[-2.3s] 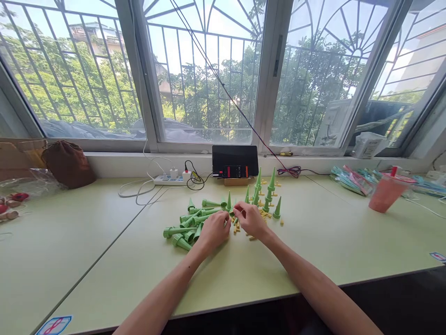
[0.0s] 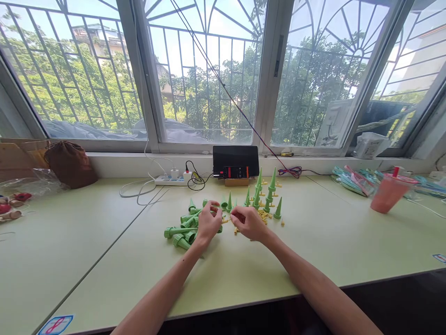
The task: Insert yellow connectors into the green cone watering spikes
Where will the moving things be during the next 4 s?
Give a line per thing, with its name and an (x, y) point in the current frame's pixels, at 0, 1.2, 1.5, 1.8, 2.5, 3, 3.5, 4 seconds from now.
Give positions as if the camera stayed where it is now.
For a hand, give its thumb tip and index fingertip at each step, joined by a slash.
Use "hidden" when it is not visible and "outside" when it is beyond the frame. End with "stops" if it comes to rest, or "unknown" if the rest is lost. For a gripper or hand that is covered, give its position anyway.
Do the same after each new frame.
green cone watering spike: (215, 212) (216, 212) (216, 212) (223, 208) (227, 202) stops
small yellow connector: (225, 221) (225, 222) (226, 222) (229, 215) (232, 209) stops
left hand: (221, 209)/(221, 206) (223, 209)/(221, 206) (224, 208)/(223, 205) (229, 209)/(226, 206) (234, 209)/(231, 212) (235, 210)/(232, 213) stops
right hand: (232, 217)/(233, 223) (228, 224)/(228, 226) (229, 223)/(230, 226) (232, 216)/(232, 220) (236, 208)/(235, 212) (236, 208)/(235, 213) (236, 207)/(238, 216) (236, 206)/(241, 217)

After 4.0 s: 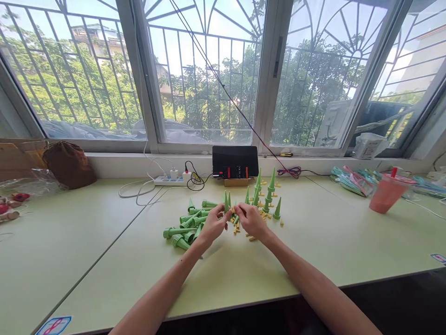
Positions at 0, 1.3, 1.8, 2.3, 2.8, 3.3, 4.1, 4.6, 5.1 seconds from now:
right hand: (236, 206)/(240, 218) (236, 205)/(241, 217) (234, 209)/(234, 211) (235, 206)/(242, 217) (234, 209)/(234, 211) (235, 208)/(235, 214) (235, 206)/(241, 219) (236, 206)/(237, 216) (234, 209)/(235, 212)

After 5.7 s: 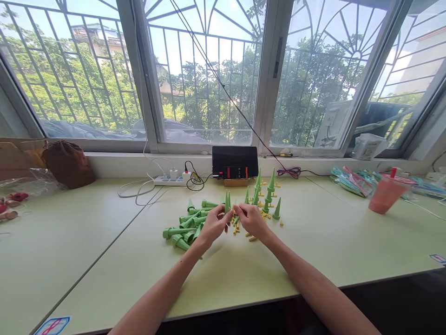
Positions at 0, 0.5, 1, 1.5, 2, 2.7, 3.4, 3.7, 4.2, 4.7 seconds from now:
right hand: (235, 206)/(242, 218) (233, 210)/(234, 212) (235, 207)/(241, 218) (233, 209)/(235, 214) (235, 206)/(239, 218) (234, 208)/(238, 218) stops

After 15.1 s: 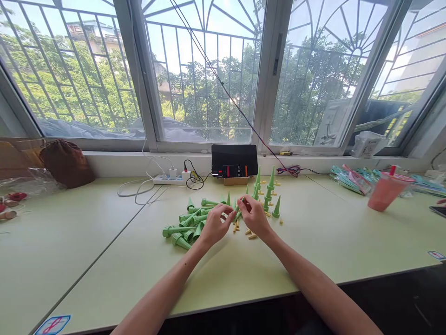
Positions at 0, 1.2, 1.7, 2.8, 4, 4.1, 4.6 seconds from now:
green cone watering spike: (236, 210) (240, 214) (240, 223) (240, 223) hidden hidden hidden
left hand: (237, 213)/(236, 214) (225, 207)/(225, 208) (226, 208)/(226, 208) (227, 209)/(227, 210) (232, 224)/(233, 229) stops
right hand: (239, 201)/(239, 207) (244, 200)/(244, 208) (243, 204)/(245, 211) (242, 204)/(244, 211) (234, 217)/(231, 218) (232, 221)/(229, 223) (232, 222)/(233, 227)

